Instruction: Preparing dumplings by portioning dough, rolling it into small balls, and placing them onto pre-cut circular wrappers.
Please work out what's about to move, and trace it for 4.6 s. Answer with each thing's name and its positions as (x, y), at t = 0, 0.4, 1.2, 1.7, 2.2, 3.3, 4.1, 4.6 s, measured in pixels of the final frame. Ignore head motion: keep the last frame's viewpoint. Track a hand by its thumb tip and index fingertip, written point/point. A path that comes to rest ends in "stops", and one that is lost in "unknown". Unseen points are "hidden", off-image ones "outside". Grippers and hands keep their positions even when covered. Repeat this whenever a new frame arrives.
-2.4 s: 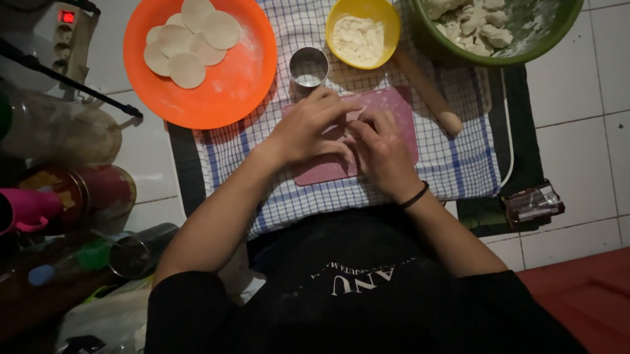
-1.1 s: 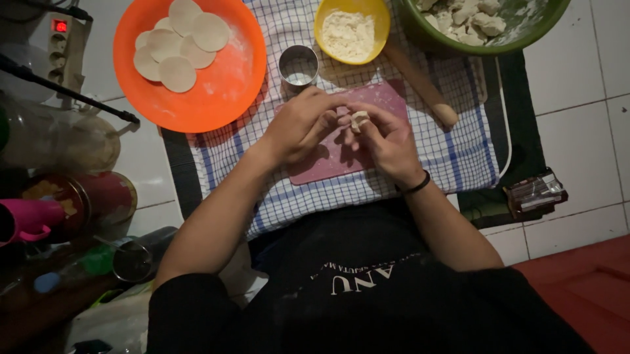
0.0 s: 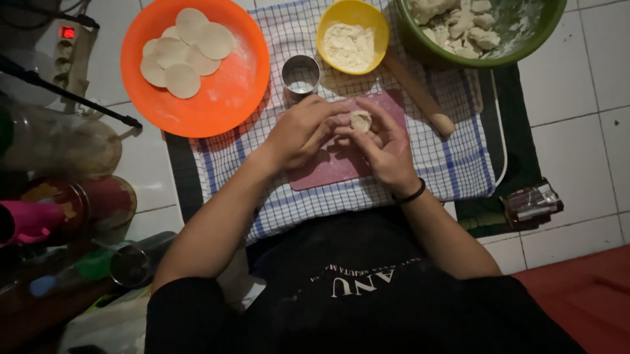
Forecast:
small piece of dough: (360, 121) (360, 127) (355, 135) (354, 125) (352, 131) (359, 132) (359, 126) (360, 118)
right hand: (355, 131)/(360, 99) (352, 135)/(349, 116) (353, 135)/(348, 123) (351, 131)/(354, 108) (348, 138)/(350, 114) (349, 136)/(344, 123) (350, 128)/(348, 110) (368, 117)/(354, 103)

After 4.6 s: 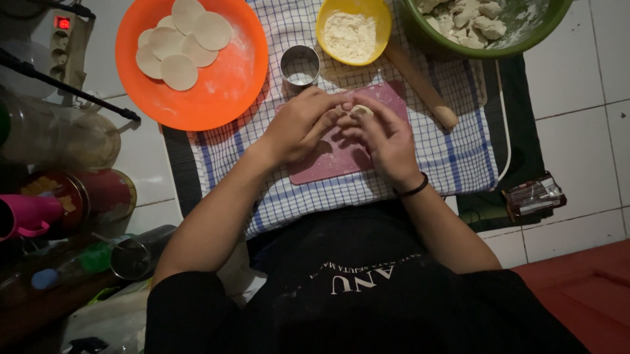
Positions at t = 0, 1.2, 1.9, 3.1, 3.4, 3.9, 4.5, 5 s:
small piece of dough: (361, 112) (364, 115) (368, 116) (364, 117) (359, 129) (349, 110) (337, 100) (339, 110)
left hand: (336, 114)/(351, 99) (334, 115)/(350, 100) (336, 115)/(353, 101) (334, 113)/(351, 97) (326, 97)/(349, 87) (347, 101)/(364, 94) (342, 105)/(348, 75) (344, 105)/(356, 109)
right hand: (370, 112)/(356, 97) (359, 119)/(359, 101) (368, 119)/(363, 98) (358, 124)/(356, 103) (348, 137)/(351, 119) (347, 114)/(350, 97) (359, 115)/(362, 104) (377, 106)/(364, 99)

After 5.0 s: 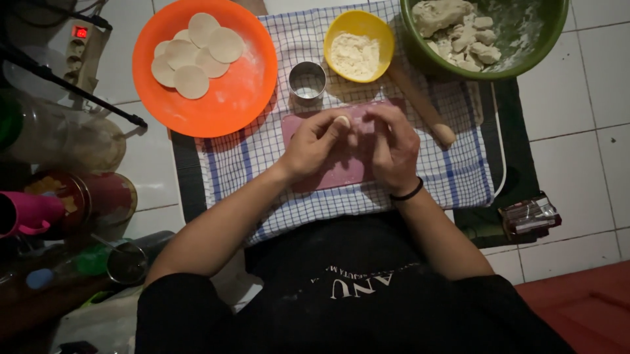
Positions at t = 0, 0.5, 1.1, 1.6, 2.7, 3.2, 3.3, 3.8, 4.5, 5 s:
small piece of dough: (342, 122) (359, 131) hidden hidden hidden hidden hidden hidden hidden hidden
left hand: (346, 117)/(357, 121) (356, 131)/(355, 101) (293, 92)/(341, 78) (318, 135)/(330, 95) (307, 137)/(320, 93) (346, 174)/(335, 105) (353, 170)/(347, 112) (316, 150)/(319, 95) (298, 139)/(307, 89) (320, 145)/(309, 87)
right hand: (378, 118)/(366, 112) (355, 139)/(352, 112) (327, 155)/(324, 129) (339, 195)/(326, 119) (332, 211)/(314, 142) (325, 228)/(321, 150) (324, 229)/(321, 151) (317, 236)/(312, 163) (323, 206)/(309, 140) (322, 217)/(303, 144)

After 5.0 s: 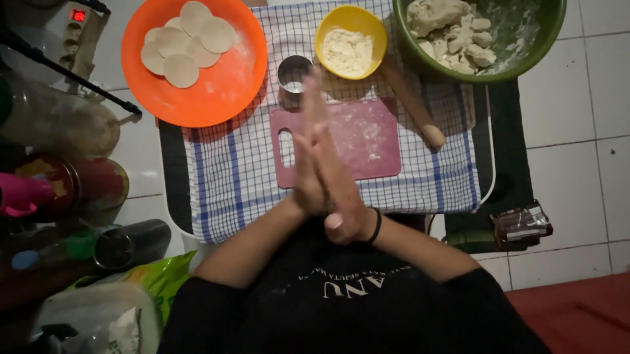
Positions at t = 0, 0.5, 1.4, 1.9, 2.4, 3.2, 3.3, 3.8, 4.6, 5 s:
small piece of dough: hidden (349, 176) hidden hidden hidden (369, 139) (367, 139) (357, 135) (340, 130) (341, 127)
round metal dough cutter: (295, 76) (295, 76) (295, 76) (295, 76) (295, 76) (295, 76) (295, 76) (295, 76) (309, 76) (299, 62)
left hand: (327, 142)/(320, 82) (342, 161)/(343, 101) (322, 170)/(299, 82) (310, 148)/(304, 80) (314, 142)/(328, 101) (349, 122)/(351, 106) (355, 137)/(354, 103) (344, 106)/(362, 101) (318, 105)/(320, 88) (304, 78)/(298, 79)
right hand: (325, 215)/(309, 140) (347, 188)/(330, 115) (338, 191)/(331, 129) (356, 192)/(339, 120) (360, 176)/(350, 113) (377, 102)/(352, 103) (363, 105)/(344, 118) (341, 129)/(331, 132) (338, 135)/(325, 128) (334, 142)/(326, 128)

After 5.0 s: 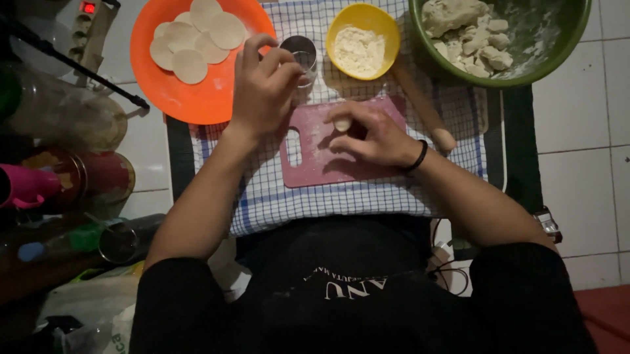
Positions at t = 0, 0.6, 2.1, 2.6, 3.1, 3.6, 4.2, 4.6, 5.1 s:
small piece of dough: (343, 124) (350, 122) (341, 116) (341, 129) (341, 120) (343, 94) (336, 105) (325, 92) (328, 96)
left hand: (305, 73)/(299, 74) (334, 96)/(340, 79) (318, 80)/(341, 86) (316, 82)/(339, 88) (317, 83)/(340, 89) (347, 118)/(348, 73) (337, 111)/(339, 96) (329, 95)/(329, 92) (331, 95)/(329, 103)
right hand: (336, 139)/(328, 125) (341, 131)/(335, 122) (336, 129)/(329, 104) (336, 135)/(339, 140) (339, 130)/(335, 122) (348, 124)/(335, 89) (347, 130)/(330, 112) (339, 128)/(338, 135) (338, 136)/(336, 144)

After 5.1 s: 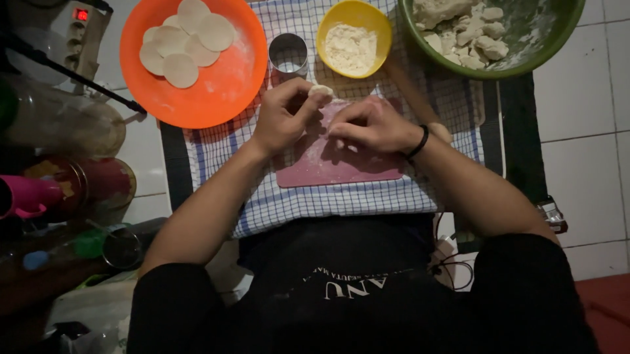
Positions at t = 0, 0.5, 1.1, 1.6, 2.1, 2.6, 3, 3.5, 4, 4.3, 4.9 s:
small piece of dough: (320, 93) (322, 98) (332, 103) (336, 87) (331, 88) (335, 88) (331, 98) (326, 112) (330, 120) (347, 147) (337, 145)
left hand: (322, 92)/(321, 100) (322, 96)/(321, 99) (336, 110)/(335, 112) (320, 88)/(338, 94) (320, 86)/(326, 81) (302, 78)/(326, 78) (311, 91)/(316, 94) (302, 81)/(309, 86) (339, 128)/(338, 115) (344, 153)/(346, 136) (333, 121)/(339, 114)
right hand: (331, 133)/(330, 142) (332, 140)/(341, 141) (330, 116)/(335, 102) (333, 95)/(339, 87) (333, 112)/(332, 78) (337, 106)/(338, 74) (335, 116)/(332, 85) (335, 127)/(323, 100) (350, 122)/(342, 100) (377, 91)/(372, 76) (352, 61)/(351, 59)

